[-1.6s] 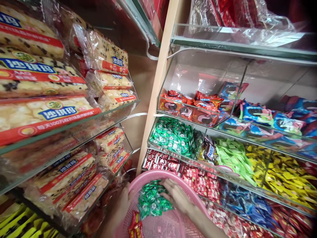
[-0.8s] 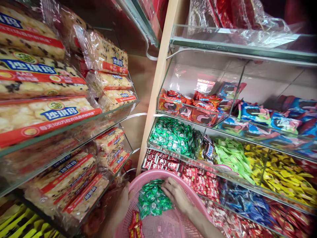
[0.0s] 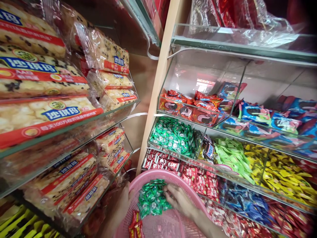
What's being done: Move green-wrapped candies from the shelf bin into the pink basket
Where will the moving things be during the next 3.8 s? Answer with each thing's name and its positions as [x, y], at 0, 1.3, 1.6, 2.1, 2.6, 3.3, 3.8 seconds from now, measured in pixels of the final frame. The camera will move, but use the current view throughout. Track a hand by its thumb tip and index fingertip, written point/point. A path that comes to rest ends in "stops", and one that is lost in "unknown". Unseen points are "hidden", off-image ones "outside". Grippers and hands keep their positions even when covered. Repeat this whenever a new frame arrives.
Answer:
right hand: [166, 192]/[164, 195] [162, 187]/[160, 188] [161, 189]/[158, 185] [157, 197]/[153, 192] [156, 200]/[152, 191] [155, 195]/[152, 192] [156, 183]/[154, 178]

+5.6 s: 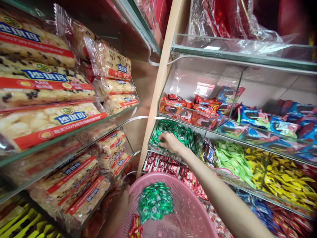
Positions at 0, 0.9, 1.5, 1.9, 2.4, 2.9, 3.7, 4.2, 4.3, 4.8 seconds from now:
green-wrapped candy: hidden hidden hidden [160, 139] [160, 137] [167, 139] [154, 183] hidden hidden hidden
right hand: [159, 143]/[159, 142] [160, 137]/[160, 137] [160, 138]/[158, 134] [160, 140]/[159, 138] [159, 140]/[156, 136] [166, 141]/[163, 138] [157, 184]/[154, 184] [158, 193]/[152, 191] [158, 193]/[152, 191] [156, 199]/[153, 193]

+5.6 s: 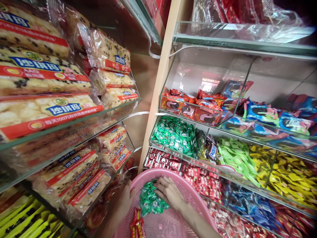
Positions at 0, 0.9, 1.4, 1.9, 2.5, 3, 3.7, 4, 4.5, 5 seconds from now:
pink plastic basket: [163, 207] [162, 208] [162, 207] [162, 207] [163, 207] [167, 202] stops
right hand: [155, 191]/[153, 187] [163, 187]/[164, 184] [163, 187]/[163, 185] [163, 186]/[164, 185] [158, 158]/[156, 155] [165, 143]/[162, 140] [158, 136]/[158, 137] [157, 138]/[158, 138] [157, 136]/[157, 139] [154, 143]/[155, 140]

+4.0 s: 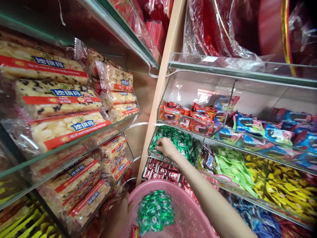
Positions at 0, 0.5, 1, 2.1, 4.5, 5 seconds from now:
pink plastic basket: [167, 213] [167, 214] [167, 214] [166, 221] [162, 223] [161, 224]
green-wrapped candy: [156, 145] [155, 145] [154, 148] [165, 156] hidden hidden
right hand: [156, 148]/[157, 148] [157, 146]/[156, 148] [153, 153]/[155, 150] [165, 159]/[160, 156] [180, 210]/[170, 202] unknown

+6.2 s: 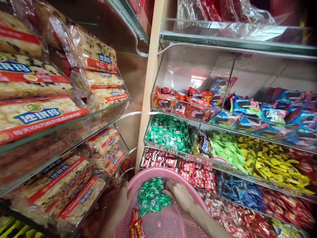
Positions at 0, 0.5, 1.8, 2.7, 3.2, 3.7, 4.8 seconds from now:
pink plastic basket: [160, 206] [164, 204] [165, 202] [166, 202] [165, 203] [166, 203] [165, 206]
right hand: [164, 188]/[167, 192] [164, 157]/[170, 161] [171, 142]/[171, 140] [169, 139]/[168, 137] [165, 141]/[165, 139] [168, 143]/[166, 140] [171, 141]/[167, 139]

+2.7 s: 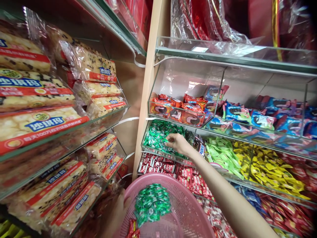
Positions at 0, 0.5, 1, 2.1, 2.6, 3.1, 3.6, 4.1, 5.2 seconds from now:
green-wrapped candy: [166, 141] [163, 142] [164, 145] [166, 145] [167, 183] [154, 187] hidden hidden hidden
right hand: [166, 144]/[166, 142] [162, 146]/[162, 144] [165, 149]/[163, 145] [168, 146]/[164, 144] [168, 186]/[163, 184] [157, 188]/[152, 188] [153, 190]/[147, 186] [152, 190]/[150, 184] [145, 190]/[143, 185]

